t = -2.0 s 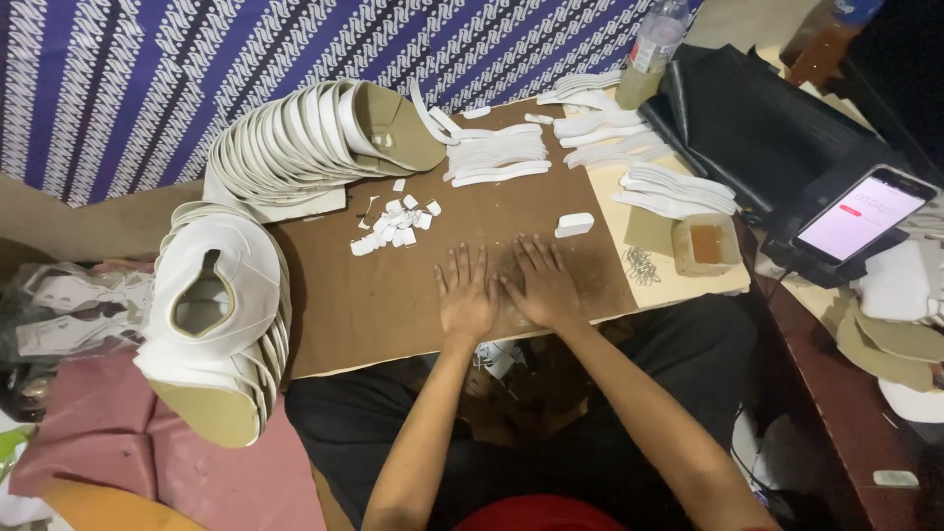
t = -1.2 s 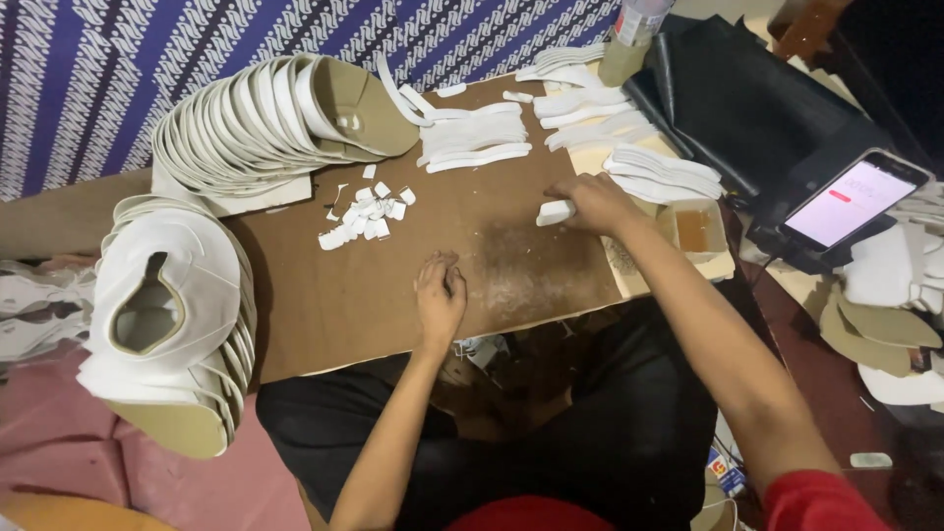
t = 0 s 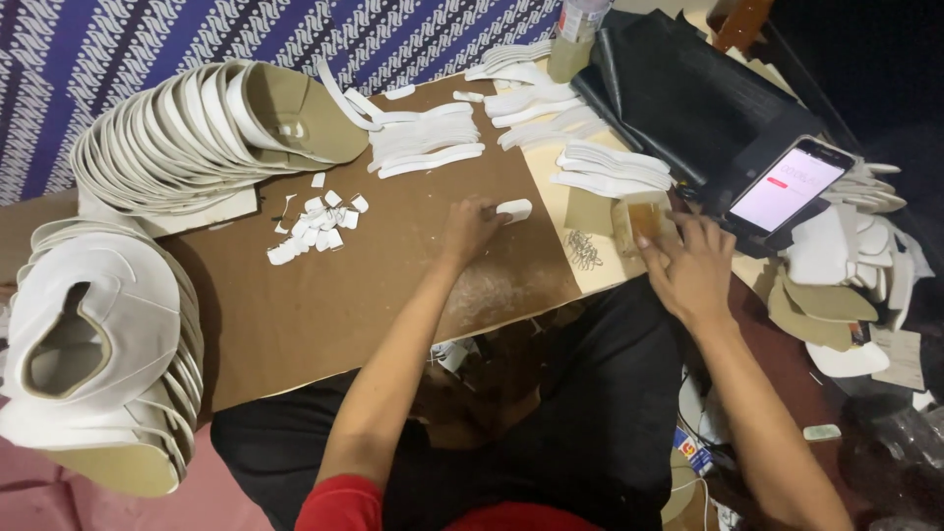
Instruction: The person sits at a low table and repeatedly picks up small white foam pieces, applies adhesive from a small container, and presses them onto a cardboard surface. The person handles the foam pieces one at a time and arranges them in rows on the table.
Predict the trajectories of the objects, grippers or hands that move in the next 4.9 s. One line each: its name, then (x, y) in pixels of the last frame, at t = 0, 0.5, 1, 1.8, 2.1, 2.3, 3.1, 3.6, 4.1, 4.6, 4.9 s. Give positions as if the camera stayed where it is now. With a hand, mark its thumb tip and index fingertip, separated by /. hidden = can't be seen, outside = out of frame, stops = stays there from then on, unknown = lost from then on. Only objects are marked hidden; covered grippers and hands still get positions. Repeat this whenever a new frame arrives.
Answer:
small white oblong foam piece: (513, 205) (511, 247) (516, 267) (516, 268) (514, 270) (517, 269) (516, 268) (515, 269) (515, 268) (512, 265) (414, 223)
left hand: (508, 216)/(500, 210) (504, 257)/(496, 245) (513, 277)/(495, 258) (507, 278)/(496, 271) (505, 278)/(495, 268) (487, 276)/(483, 261) (481, 276)/(479, 259) (510, 277)/(498, 267) (512, 277)/(500, 267) (509, 273)/(501, 269) (411, 228)/(404, 227)
right hand: (639, 242)/(655, 248) (650, 244)/(661, 253) (629, 261)/(633, 265) (536, 292)/(530, 268) (533, 294)/(529, 271) (523, 301)/(514, 273) (512, 305)/(507, 289) (532, 292)/(530, 268) (537, 292)/(531, 270) (548, 276)/(553, 275) (546, 277)/(554, 277)

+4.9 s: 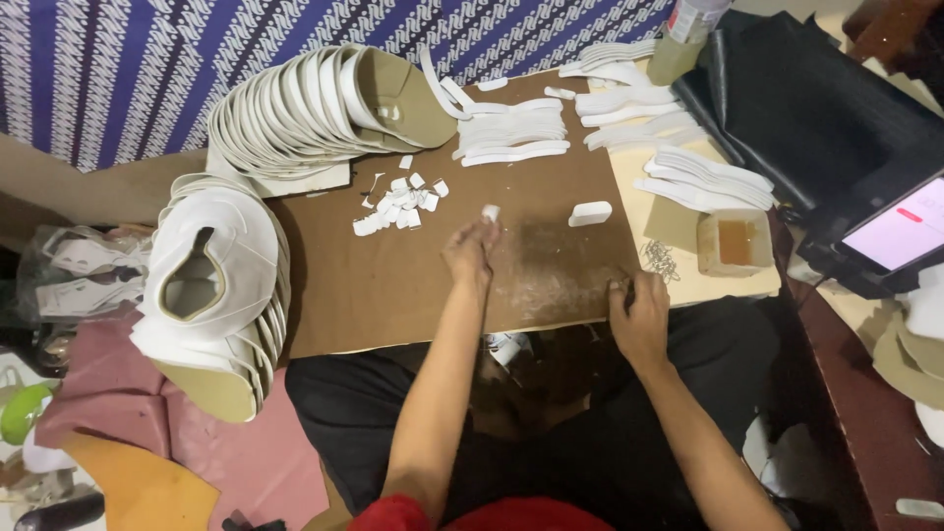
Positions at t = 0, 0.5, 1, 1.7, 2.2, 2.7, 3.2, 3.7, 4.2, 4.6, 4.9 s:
small square glue container: (733, 243) (733, 243) (733, 243) (733, 243) (737, 242) (646, 203) (635, 195) stops
stack of small white foam pieces: (590, 214) (590, 214) (590, 214) (593, 214) (588, 216) (564, 227) (558, 233) (564, 227) stops
small white oblong foam piece: (490, 214) (470, 190) stops
left hand: (486, 219)/(479, 217) (471, 201)/(462, 204) (580, 234)/(554, 195) (587, 230)/(576, 211) (579, 237)/(569, 221) (569, 249)/(550, 233) (570, 248)/(552, 227) (562, 248)/(550, 226) (558, 240)/(555, 214) (558, 229)/(556, 211) (558, 228)/(556, 211)
right hand: (616, 285)/(625, 287) (610, 283)/(621, 281) (609, 285)/(622, 282) (629, 282)/(644, 262) (712, 261)/(819, 228) (625, 226)/(707, 180) (611, 230)/(691, 180) (665, 273)/(675, 254) (629, 219)/(646, 196) (627, 198)/(636, 198) (643, 211)/(657, 221)

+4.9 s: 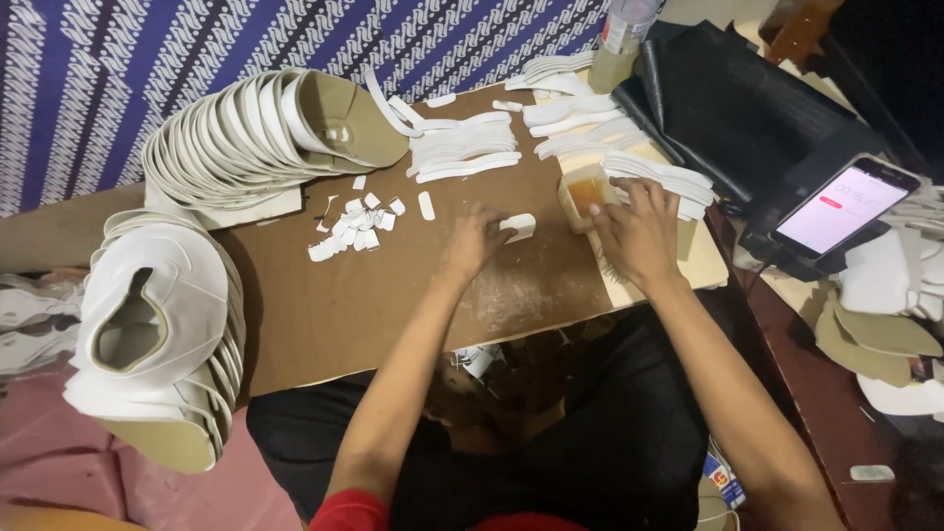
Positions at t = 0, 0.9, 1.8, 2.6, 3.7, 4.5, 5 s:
small white oblong foam piece: (516, 221) (530, 267) (525, 269) (527, 268) (530, 268) stops
left hand: (512, 236)/(509, 220) (526, 278)/(514, 265) (527, 283)/(508, 261) (507, 284)/(502, 269) (509, 283)/(506, 266) (526, 276)/(519, 265) (522, 275)/(515, 266)
right hand: (591, 214)/(605, 222) (552, 285)/(552, 272) (546, 296)/(538, 265) (536, 301)/(517, 280) (536, 300)/(526, 279) (545, 294)/(554, 272) (564, 276)/(574, 275)

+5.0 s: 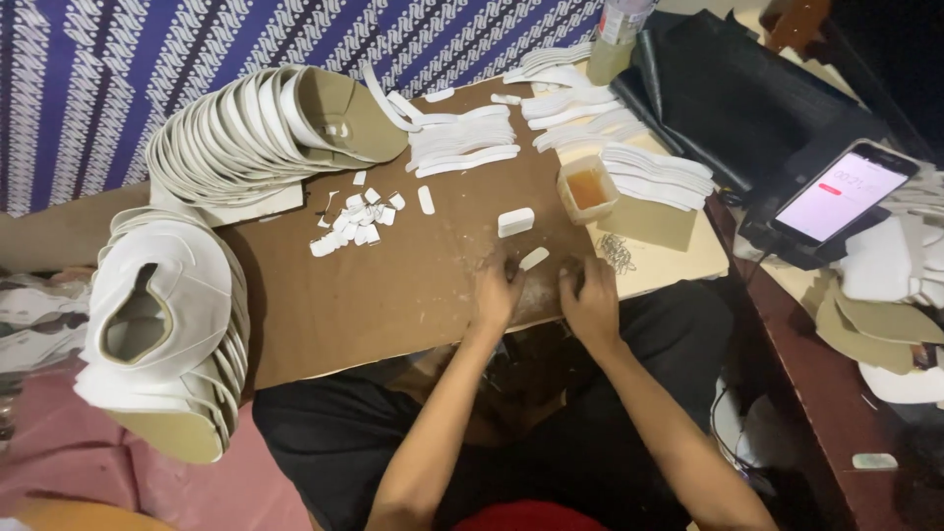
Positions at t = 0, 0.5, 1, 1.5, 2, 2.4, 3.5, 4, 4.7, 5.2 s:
small white oblong foam piece: (534, 258) (482, 253) (436, 192) stops
small white oblong foam piece: hidden hidden hidden hidden hidden (515, 215) (514, 214) (529, 273) stops
left hand: (521, 269)/(514, 260) (482, 261)/(476, 259) (440, 201)/(432, 204) (438, 216)/(440, 215) (517, 225)/(502, 201) (519, 228)/(514, 210) (514, 223)/(508, 209) (531, 282)/(519, 273) (526, 279)/(516, 276) (523, 293)/(505, 265)
right hand: (563, 269)/(573, 269) (563, 272)/(572, 272) (557, 274)/(567, 270) (558, 278)/(564, 271) (568, 216)/(589, 191) (562, 193)/(581, 187) (588, 210)/(600, 207) (588, 221)/(598, 232) (548, 295)/(546, 283) (535, 305)/(531, 289)

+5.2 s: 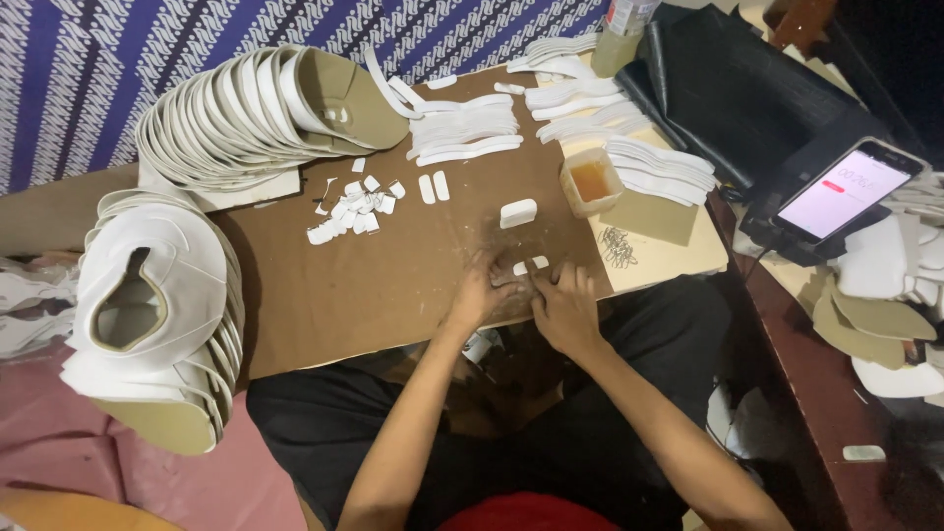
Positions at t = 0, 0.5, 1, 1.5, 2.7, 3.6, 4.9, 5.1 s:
small white oblong foam piece: (529, 265) (529, 267) (525, 267) (531, 265) (521, 267) (453, 180) stops
left hand: (526, 285)/(508, 256) (520, 287)/(502, 259) (516, 275)/(509, 265) (524, 274)/(509, 259) (511, 271)/(509, 269) (448, 191)/(447, 188) (506, 215)/(505, 195) (508, 219)/(509, 202)
right hand: (538, 297)/(534, 281) (532, 299)/(529, 287) (542, 290)/(545, 272) (571, 282)/(577, 276) (566, 271)/(579, 266) (558, 271)/(572, 260) (573, 194)/(591, 175) (565, 187)/(582, 179)

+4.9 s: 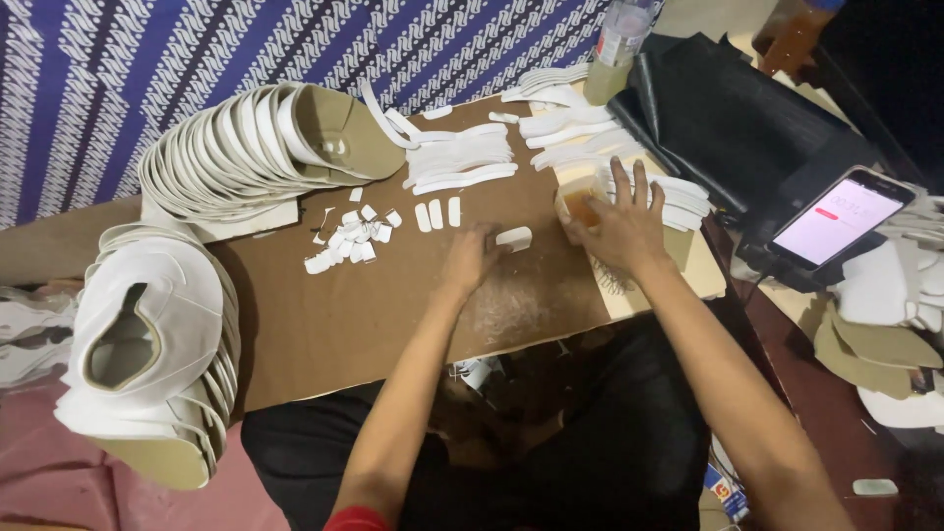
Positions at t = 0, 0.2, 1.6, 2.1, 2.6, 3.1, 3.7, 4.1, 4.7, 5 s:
small white oblong foam piece: (513, 235) (514, 236) (533, 304) stops
left hand: (503, 246)/(501, 226) (505, 249)/(506, 232) (528, 318)/(524, 301) (527, 313)/(522, 303) (528, 313)/(523, 305) (525, 328)/(504, 314) (523, 330)/(502, 310) (525, 315)/(514, 304) (524, 311)/(515, 311) (529, 306)/(516, 298)
right hand: (569, 226)/(586, 205) (560, 218)/(578, 209) (596, 252)/(606, 262) (551, 325)/(551, 311) (546, 328)/(547, 308) (539, 334)/(536, 314) (536, 338)/(538, 322) (547, 326)/(553, 315) (578, 307)/(584, 312) (583, 308)/(592, 308)

